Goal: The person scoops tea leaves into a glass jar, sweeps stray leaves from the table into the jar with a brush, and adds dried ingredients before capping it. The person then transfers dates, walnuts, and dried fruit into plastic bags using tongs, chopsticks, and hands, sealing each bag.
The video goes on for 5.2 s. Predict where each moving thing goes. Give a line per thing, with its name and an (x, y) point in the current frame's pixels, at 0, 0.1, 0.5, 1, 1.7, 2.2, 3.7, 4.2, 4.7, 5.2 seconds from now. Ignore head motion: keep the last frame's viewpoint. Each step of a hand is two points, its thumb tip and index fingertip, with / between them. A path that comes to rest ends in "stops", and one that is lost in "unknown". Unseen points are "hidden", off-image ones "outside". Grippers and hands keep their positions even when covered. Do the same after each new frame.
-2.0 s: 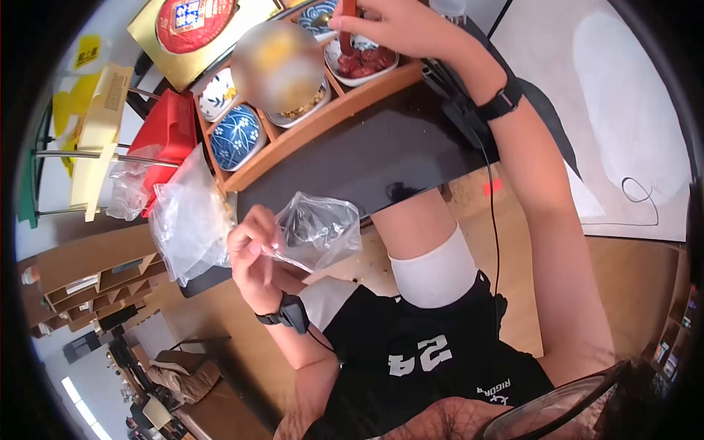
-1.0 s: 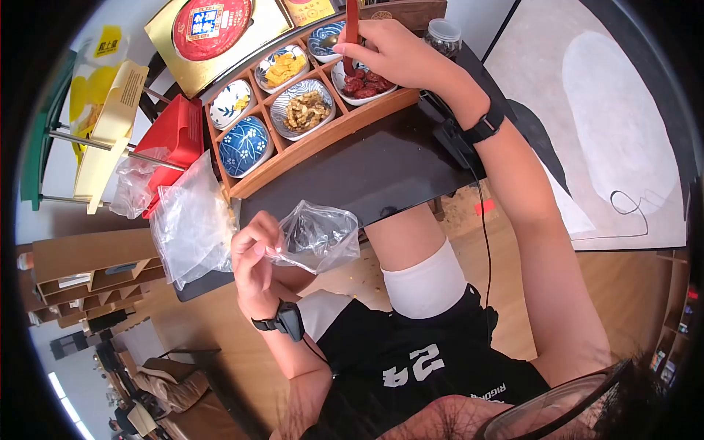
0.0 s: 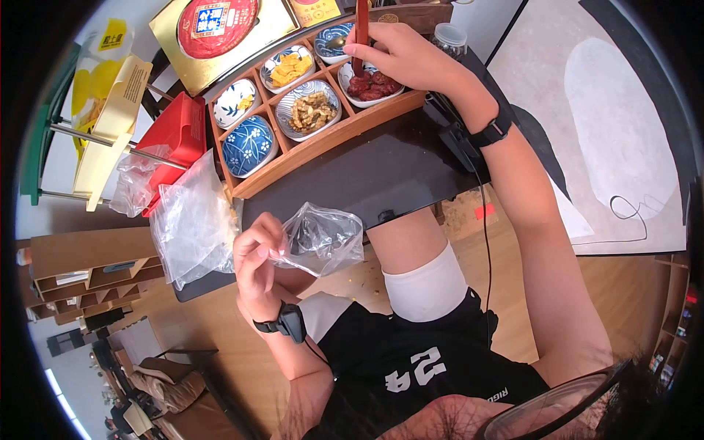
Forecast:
red-brown wooden tongs: (361, 33) (361, 33) (360, 37) (362, 37) (345, 79) (324, 116) (361, 39) stops
dried red date: hidden hidden hidden (368, 71) (325, 150) (316, 253) hidden hidden hidden hidden
right hand: (347, 50)/(353, 47) (347, 50)/(353, 49) (347, 54)/(352, 54) (349, 50)/(354, 47) (326, 90)/(325, 99) (308, 143)/(300, 153) (345, 51)/(355, 56) (345, 56)/(351, 51) (343, 55)/(360, 61) (345, 51)/(363, 52)

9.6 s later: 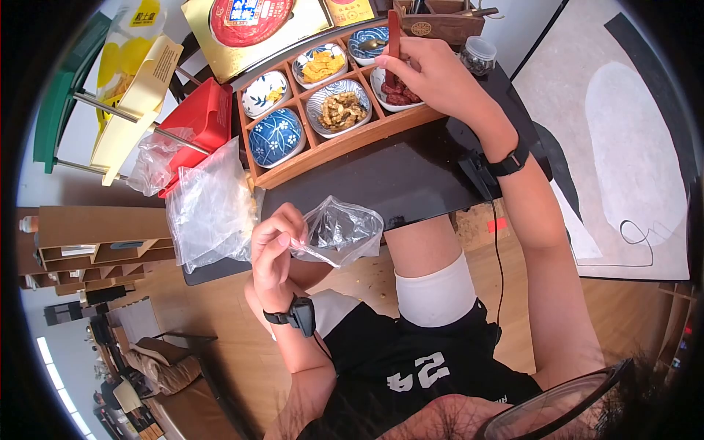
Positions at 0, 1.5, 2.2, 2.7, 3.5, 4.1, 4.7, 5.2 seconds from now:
red-brown wooden tongs: (394, 48) (403, 44) (362, 121) (381, 63) (398, 49) (393, 49) (395, 50) (404, 34)
dried red date: hidden (393, 88) (338, 194) hidden hidden hidden hidden hidden
left hand: (284, 236)/(291, 246) (284, 236)/(291, 248) (288, 234)/(298, 243) (285, 231)/(294, 241) (268, 221)/(279, 234) (264, 218)/(273, 230) (267, 221)/(270, 230) (268, 225)/(274, 234)
right hand: (378, 61)/(394, 68) (390, 54)/(392, 54) (343, 145)/(343, 156) (361, 67)/(345, 87) (384, 51)/(400, 67) (379, 57)/(389, 70) (382, 49)/(400, 75) (385, 40)/(395, 53)

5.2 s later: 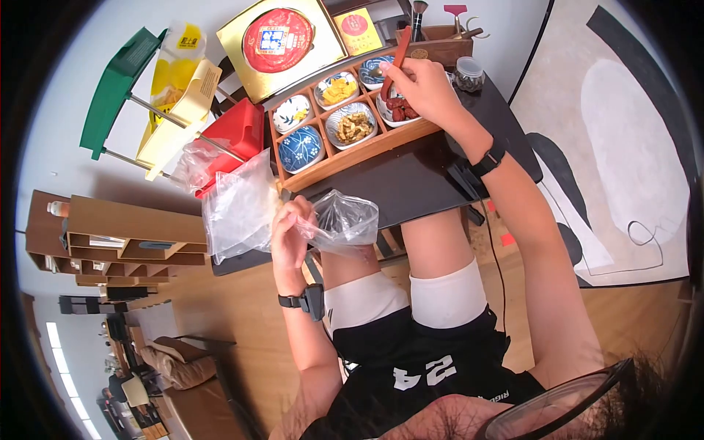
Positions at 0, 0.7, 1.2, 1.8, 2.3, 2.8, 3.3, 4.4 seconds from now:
red-brown wooden tongs: (397, 62) (397, 71) (393, 72) (387, 76) (394, 72) (401, 70) (394, 69) (369, 101)
small clear plastic bag: (344, 223) (344, 224) (343, 223) (342, 223) (344, 222) (336, 224) (323, 199) (357, 208)
dried red date: hidden hidden hidden hidden hidden (392, 113) (381, 117) (360, 153)
left hand: (291, 214)/(296, 224) (293, 218)/(304, 230) (294, 220)/(305, 231) (294, 218)/(303, 231) (292, 219)/(302, 232) (287, 222)/(296, 237) (263, 196)/(277, 211) (309, 197)/(319, 206)
right hand: (382, 68)/(393, 78) (384, 70)/(395, 82) (381, 75)/(393, 87) (376, 85)/(389, 96) (381, 81)/(392, 92) (390, 69)/(394, 86) (385, 66)/(381, 88) (357, 115)/(353, 131)

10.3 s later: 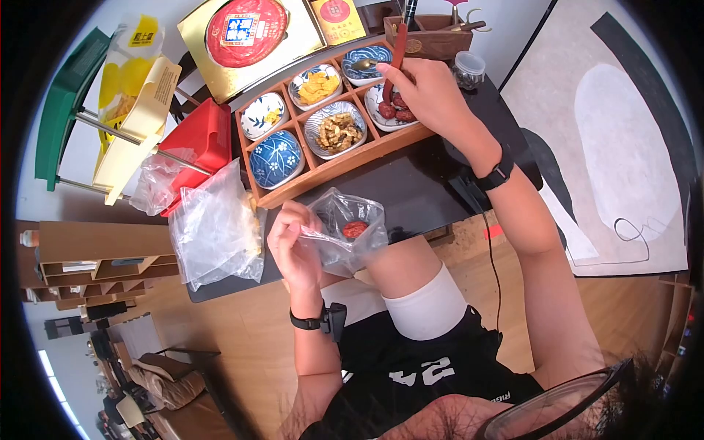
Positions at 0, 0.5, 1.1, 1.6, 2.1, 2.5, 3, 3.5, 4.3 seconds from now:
red-brown wooden tongs: (394, 64) (388, 67) (381, 71) (387, 66) (387, 68) (386, 67) stops
right hand: (380, 67)/(393, 78) (374, 75)/(386, 91) (370, 81)/(382, 95) (374, 75)/(387, 88) (374, 75)/(390, 92) (372, 77)/(390, 94) (371, 75)/(384, 89) (374, 76)/(388, 92) (369, 82)/(384, 89)

